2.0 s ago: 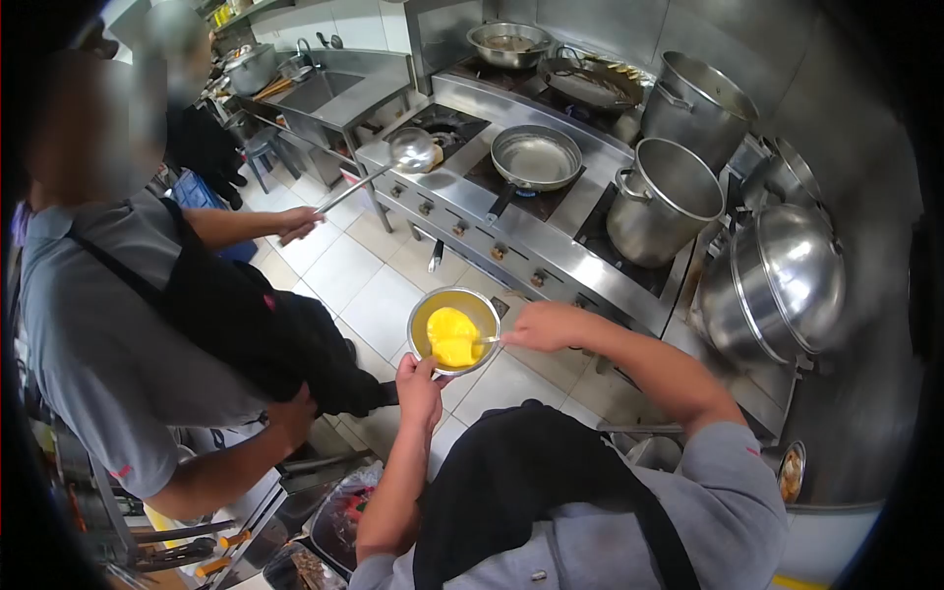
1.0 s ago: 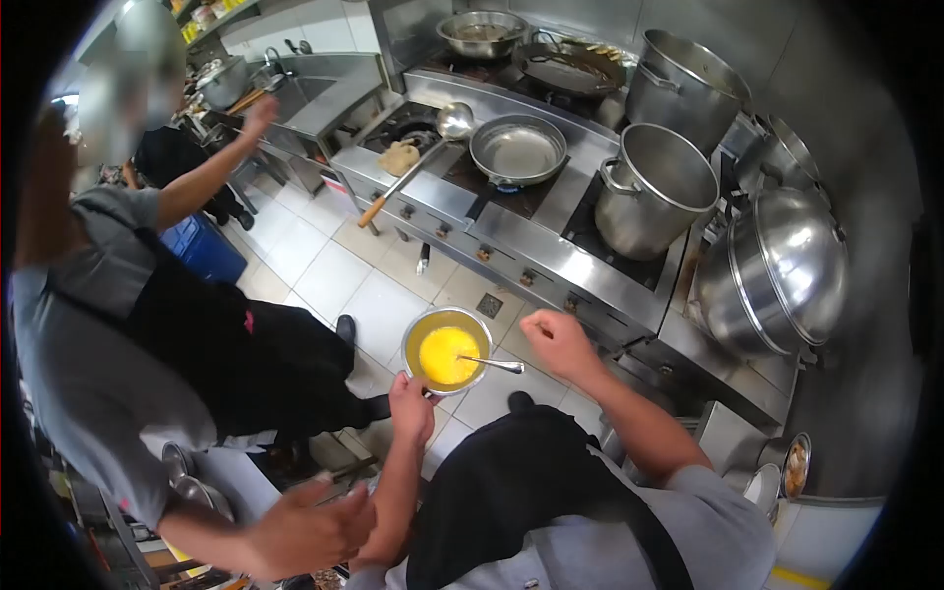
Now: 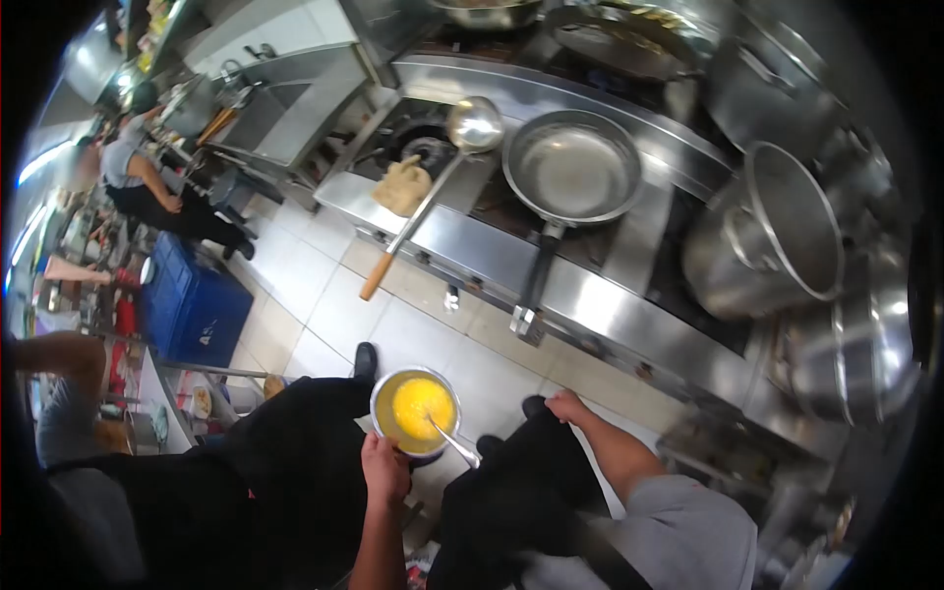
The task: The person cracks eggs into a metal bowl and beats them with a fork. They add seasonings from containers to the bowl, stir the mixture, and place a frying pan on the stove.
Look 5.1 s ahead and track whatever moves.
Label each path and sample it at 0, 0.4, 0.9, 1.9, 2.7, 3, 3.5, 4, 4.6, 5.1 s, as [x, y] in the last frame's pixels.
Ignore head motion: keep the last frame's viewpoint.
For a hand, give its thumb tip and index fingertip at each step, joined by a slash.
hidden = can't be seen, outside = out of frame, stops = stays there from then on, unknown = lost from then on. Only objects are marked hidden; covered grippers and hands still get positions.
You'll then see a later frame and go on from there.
small metal bowl of beaten egg: [415, 412] [409, 386] [418, 388] [392, 365] [377, 375] [340, 362] [242, 301] [249, 212] [283, 132] [281, 131]
metal fork: [454, 442] [436, 403] [444, 403] [412, 369] [400, 385] [342, 384] [208, 312] [212, 217] [262, 141] [278, 107]
small black frying pan with wooden handle: hidden hidden hidden hidden [460, 367] [445, 396] [373, 221] [407, 138] stops
left hand: [391, 436]/[393, 431] [392, 407]/[392, 402] [404, 403]/[404, 401] [381, 382]/[381, 379] [357, 394]/[360, 382] [316, 379]/[321, 364] [222, 323]/[226, 312] [228, 235]/[233, 232] [272, 145]/[275, 145] [258, 132]/[263, 133]
right hand: [544, 400]/[550, 410] [528, 312]/[530, 318] [531, 291]/[531, 294] [514, 306]/[517, 305] [508, 424]/[514, 426] [515, 464]/[521, 462] [385, 315]/[392, 325] [371, 192]/[376, 202] [374, 205]/[396, 204] [388, 189]/[408, 196]

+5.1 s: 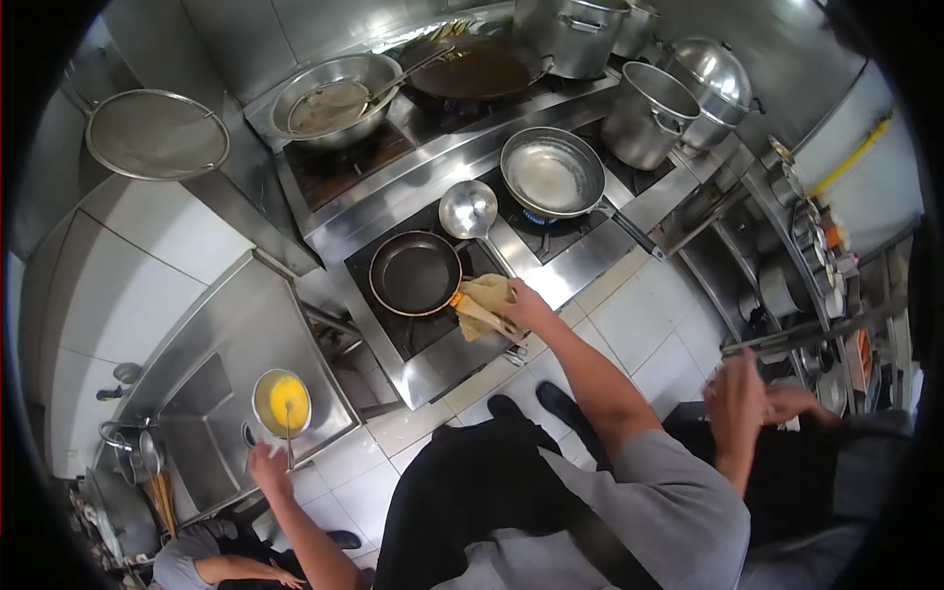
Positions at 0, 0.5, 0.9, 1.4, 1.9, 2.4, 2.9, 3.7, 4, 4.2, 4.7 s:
beige cloth: [485, 305] [448, 288] [472, 334] [438, 377] [534, 312] [437, 412] [469, 452] [438, 548] [428, 573] [478, 510] [462, 412]
large steel ladle with wooden handle: [494, 254] [494, 254] [494, 254] [497, 152] [441, 318] [361, 474] [426, 503] [411, 581] outside [404, 526] [395, 437]
left hand: [263, 440]/[265, 436] [414, 320]/[417, 301] [456, 304]/[476, 303] [414, 356]/[431, 348] [529, 320]/[528, 311] [417, 438]/[422, 426] [456, 458]/[456, 447] [456, 548]/[433, 542] outside/[413, 571] [449, 541]/[458, 505] [430, 435]/[437, 408]
right hand: [501, 302]/[509, 292] [471, 311]/[477, 296] [486, 326]/[475, 309] [556, 204]/[566, 211] [546, 359]/[553, 359] [457, 449]/[471, 438] [498, 465]/[508, 449] [474, 566]/[471, 555] [504, 565]/[504, 559] [506, 513]/[505, 509] [522, 455]/[518, 445]

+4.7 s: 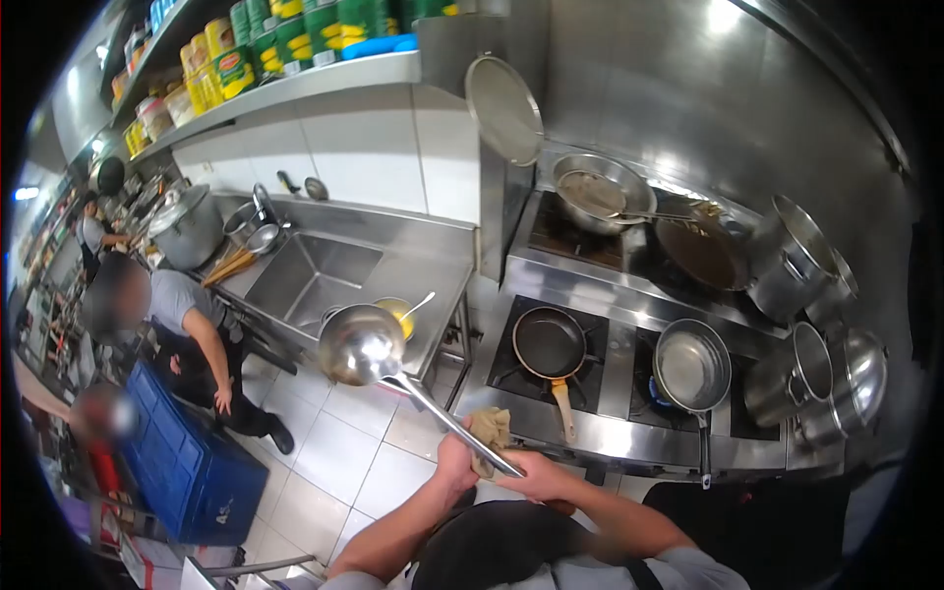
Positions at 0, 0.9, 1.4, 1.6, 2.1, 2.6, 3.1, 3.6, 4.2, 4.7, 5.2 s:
small black frying pan with wooden handle: [549, 342] [549, 342] [549, 342] [549, 342] [550, 343] [553, 346] [633, 313] [662, 303] [621, 320] [610, 330] [604, 331]
beige cloth: [490, 435] [614, 439] [639, 431] [626, 431] stops
large steel ladle with wooden handle: [432, 407] [673, 413] [712, 369] [733, 332] [727, 282] [719, 289] [731, 285] [727, 321] [672, 358] [664, 365] [660, 377]
left hand: [459, 421]/[482, 413] [621, 431]/[627, 421] [639, 438]/[656, 423] [593, 455]/[584, 451] [576, 405]/[577, 414] [556, 410]/[547, 414] [631, 379]/[619, 380] [662, 361]/[652, 365] [620, 385]/[611, 387] [603, 396]/[592, 398] [597, 399]/[589, 401]
right hand: [497, 482]/[501, 477] [639, 503]/[641, 490] [687, 463]/[686, 446] [717, 391]/[715, 389] [719, 307]/[720, 316] [713, 311]/[711, 320] [726, 306]/[731, 309] [729, 363]/[724, 360] [668, 420]/[666, 414] [656, 430]/[654, 425] [659, 434]/[655, 428]

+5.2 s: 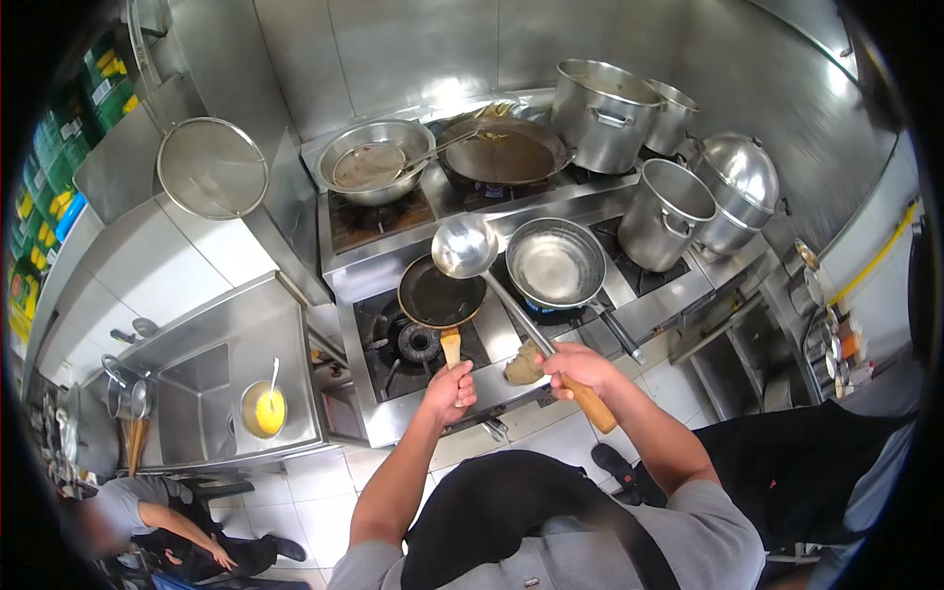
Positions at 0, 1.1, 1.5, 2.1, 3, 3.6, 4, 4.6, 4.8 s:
small black frying pan with wooden handle: [441, 292] [415, 325] [413, 326] [422, 323] [414, 326] [544, 246] [579, 235] [569, 234] [533, 266]
large steel ladle with wooden handle: [515, 308] [490, 339] [444, 240] [380, 203] [383, 184] stops
left hand: [470, 363]/[464, 368] [452, 382]/[447, 389] [450, 391]/[446, 397] [452, 401]/[453, 405] [342, 446]/[346, 447] [394, 478]/[396, 478] [334, 493]/[340, 494] [239, 446]/[250, 448] [244, 427]/[252, 430]
right hand: [545, 366]/[538, 361] [523, 397]/[519, 393] [464, 289]/[456, 287] [380, 220]/[384, 229] [416, 401]/[419, 401] [552, 320]/[552, 322] [596, 302]/[602, 299] [571, 316]/[576, 316] [523, 356]/[525, 357]

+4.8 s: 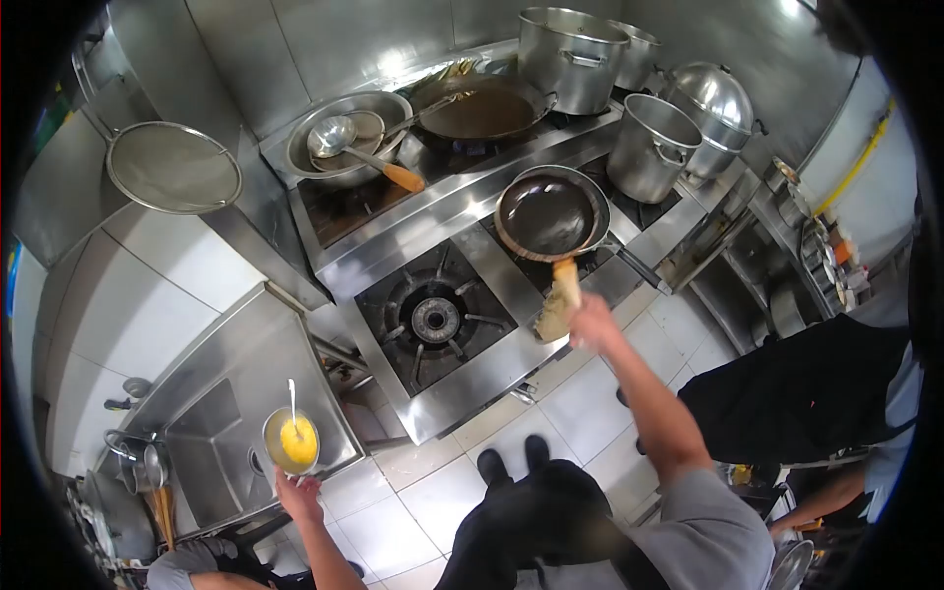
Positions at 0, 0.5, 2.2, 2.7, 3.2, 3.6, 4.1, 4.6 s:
small black frying pan with wooden handle: [550, 214] [419, 306] stops
left hand: [276, 467]/[284, 466] [401, 506]/[406, 501] [157, 446]/[161, 442] unknown
right hand: [565, 308]/[564, 310] [463, 387]/[467, 388] [187, 481]/[193, 479] unknown

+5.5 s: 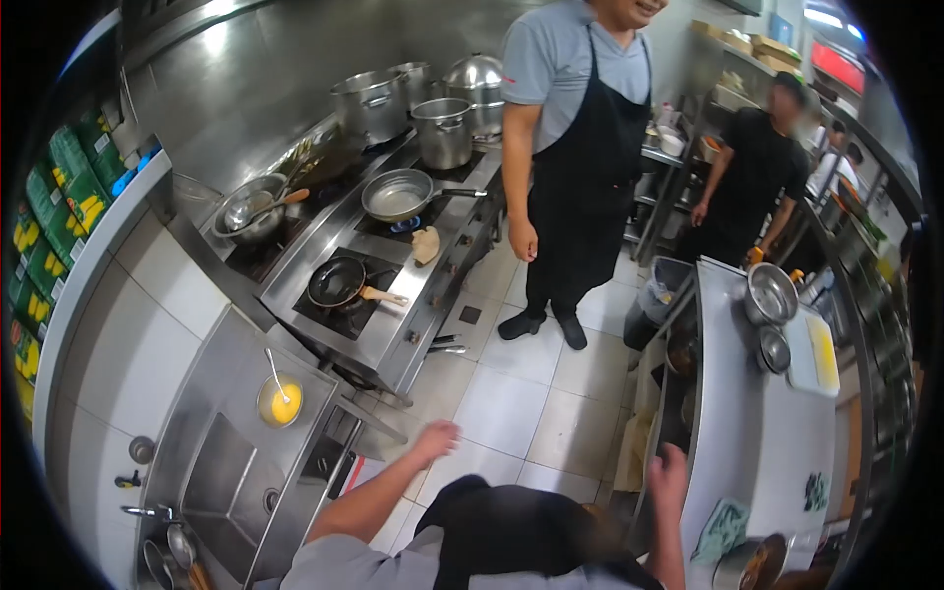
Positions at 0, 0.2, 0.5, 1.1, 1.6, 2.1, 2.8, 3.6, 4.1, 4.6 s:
small black frying pan with wooden handle: [336, 282] [336, 282] [336, 282] [336, 282] [336, 282] [338, 275] [372, 219] [405, 177] stops
large silver frying pan with black handle: [397, 195] [397, 195] [397, 195] [397, 195] [398, 197] [393, 197] [376, 184] [386, 168] [394, 160] [352, 244]
left hand: [456, 432]/[459, 430] [389, 412]/[394, 413] [418, 365]/[423, 370] [405, 314]/[408, 318] [411, 322]/[413, 328] [388, 277]/[392, 284] [420, 235]/[419, 244] [444, 207]/[444, 214] [444, 199]/[446, 208] [364, 347]/[364, 349]
right hand: [657, 461]/[668, 444] [540, 388]/[543, 374] [471, 296]/[471, 290] [462, 186]/[465, 178] [458, 202]/[457, 203] [451, 209]/[450, 209] [456, 195]/[456, 191] [468, 177]/[469, 169] [457, 180]/[458, 177] [424, 231]/[422, 232]

